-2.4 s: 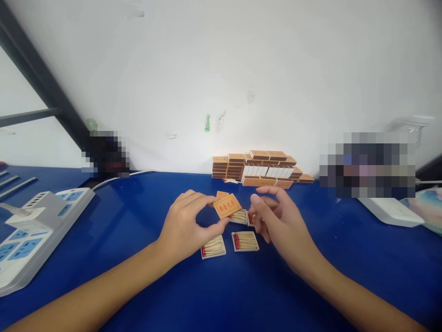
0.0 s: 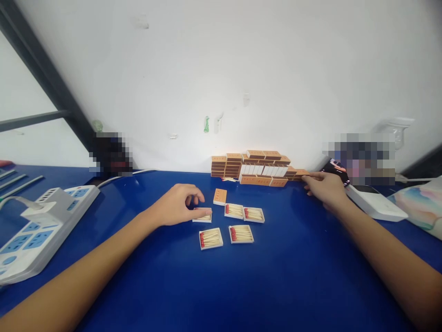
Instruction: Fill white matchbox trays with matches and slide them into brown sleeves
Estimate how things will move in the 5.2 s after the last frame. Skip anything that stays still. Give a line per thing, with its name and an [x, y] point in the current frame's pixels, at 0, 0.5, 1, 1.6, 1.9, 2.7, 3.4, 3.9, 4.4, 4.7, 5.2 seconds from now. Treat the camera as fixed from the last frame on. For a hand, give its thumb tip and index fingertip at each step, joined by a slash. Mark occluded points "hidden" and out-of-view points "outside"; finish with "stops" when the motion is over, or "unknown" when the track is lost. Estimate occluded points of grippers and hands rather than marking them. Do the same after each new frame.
brown matchbox sleeve: [220, 196] [220, 194] [211, 192] [230, 201] [230, 202] [223, 201] [224, 204] [249, 182] [278, 170] [279, 169] [309, 166]
upside-down white matchbox tray: hidden hidden hidden hidden hidden hidden [211, 216] [222, 203] [218, 200] stops
left hand: [211, 213]/[205, 205] [219, 208]/[229, 199] [216, 206]/[219, 198] [230, 227]/[233, 214] [229, 221]/[228, 205] [223, 212]/[217, 201] [228, 215]/[223, 201] [226, 212]/[220, 197] [222, 208]/[216, 195] stops
right hand: [299, 174]/[300, 176] [290, 173]/[288, 173] [270, 182]/[269, 185] [234, 201]/[233, 206] [235, 202]/[235, 208] [242, 197]/[239, 193] [234, 204]/[232, 216] [261, 180]/[269, 196] [287, 169]/[293, 180] [289, 169]/[295, 179] [315, 167]/[313, 173]

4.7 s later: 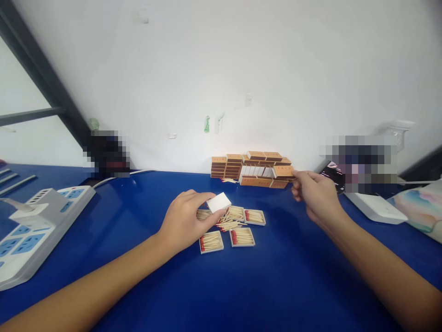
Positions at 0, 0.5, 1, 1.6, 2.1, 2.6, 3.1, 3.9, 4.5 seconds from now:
brown matchbox sleeve: [283, 172] [312, 168] [307, 170] [302, 171] stops
upside-down white matchbox tray: [219, 202] [219, 201] [220, 204] [222, 205] [222, 202] [230, 216] [242, 208] hidden hidden
left hand: [224, 211]/[217, 197] [223, 210]/[217, 197] [223, 211]/[218, 198] [225, 213]/[220, 200] [224, 210]/[220, 198] [232, 226]/[233, 206] [227, 213]/[224, 195] [228, 238]/[221, 222] [219, 219]/[212, 214]
right hand: [291, 171]/[297, 181] [317, 169]/[314, 176] unknown

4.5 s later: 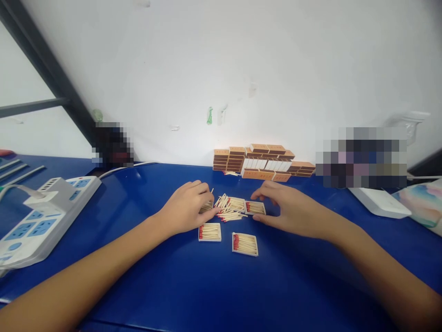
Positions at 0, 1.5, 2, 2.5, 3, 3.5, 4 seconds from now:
white tray of matches: [210, 232] [200, 241] stops
white tray of matches: [237, 205] [248, 200] [255, 194] stops
white tray of matches: [256, 208] hidden [266, 213] stops
left hand: [219, 210]/[213, 204] [217, 232]/[208, 226] [222, 217]/[210, 216] stops
right hand: [254, 215]/[253, 206] [254, 205]/[257, 201] [261, 196]/[260, 192] [248, 209]/[251, 213] [237, 201]/[243, 207] [248, 213]/[255, 222] [255, 215]/[251, 215]

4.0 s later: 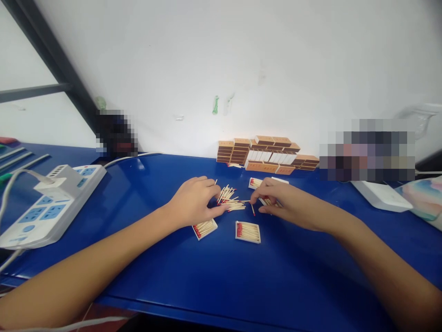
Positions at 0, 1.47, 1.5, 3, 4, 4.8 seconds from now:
left hand: [228, 208]/[214, 202] [232, 215]/[221, 191] [232, 215]/[221, 191] [237, 220]/[224, 192] [236, 218]/[219, 191] [239, 218]/[225, 195]
right hand: [259, 205]/[254, 205] [251, 204]/[253, 211] [250, 203]/[252, 210] [266, 202]/[274, 204] [264, 201]/[279, 204] [239, 192]/[242, 194]

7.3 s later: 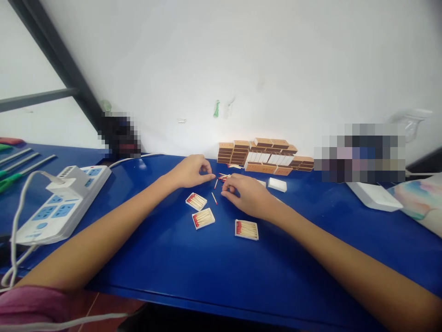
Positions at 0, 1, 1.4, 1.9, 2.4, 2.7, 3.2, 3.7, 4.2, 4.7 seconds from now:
bunch of loose matches: [223, 178] [228, 180] [235, 184] [230, 181] [227, 175] [228, 170] stops
white tray of matches: [247, 230] [247, 230] [247, 230] [247, 230] [247, 230] [247, 230] [247, 230] [241, 217] [234, 211] [232, 207]
left hand: [217, 177]/[213, 177] [219, 185]/[218, 187] [230, 188]/[229, 191] [223, 172]/[216, 175] [226, 177]/[223, 172] [228, 171]/[228, 165] [228, 199]/[226, 188] [237, 234]/[236, 212] [232, 218]/[231, 208] [228, 216]/[228, 206]
right hand: [225, 192]/[227, 194] [232, 197]/[236, 200] [240, 194]/[242, 196] [231, 186]/[232, 179] [231, 176]/[231, 173] [232, 172]/[232, 170] [245, 219]/[246, 205] [248, 227]/[249, 218] [241, 220]/[238, 207] [248, 206]/[246, 198]

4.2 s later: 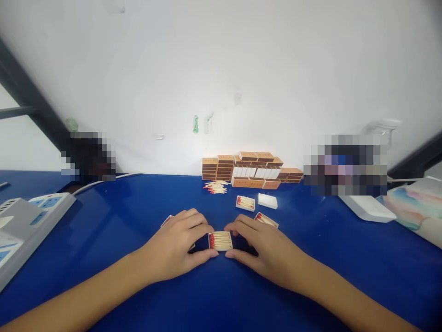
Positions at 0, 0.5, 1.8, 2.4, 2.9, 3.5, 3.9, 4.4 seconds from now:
white tray of matches: [220, 241] [217, 237] [224, 279] stops
brown matchbox: hidden hidden hidden [228, 165] [225, 225] [228, 226] [223, 226] [209, 204]
small stack of brown matchboxes: hidden hidden hidden [217, 171] [219, 239] stops
left hand: [217, 252]/[216, 237] [213, 249]/[213, 234] [211, 265]/[206, 247] [213, 277]/[209, 257] [210, 236]/[201, 224] [216, 245]/[216, 217] [218, 245]/[218, 219] [204, 216]/[202, 204]
right hand: [230, 252]/[226, 235] [235, 235]/[233, 224] [221, 174]/[224, 165] [222, 183]/[230, 176] [220, 249]/[221, 225] [222, 248]/[220, 219] [218, 238]/[215, 216] [229, 204]/[232, 193]

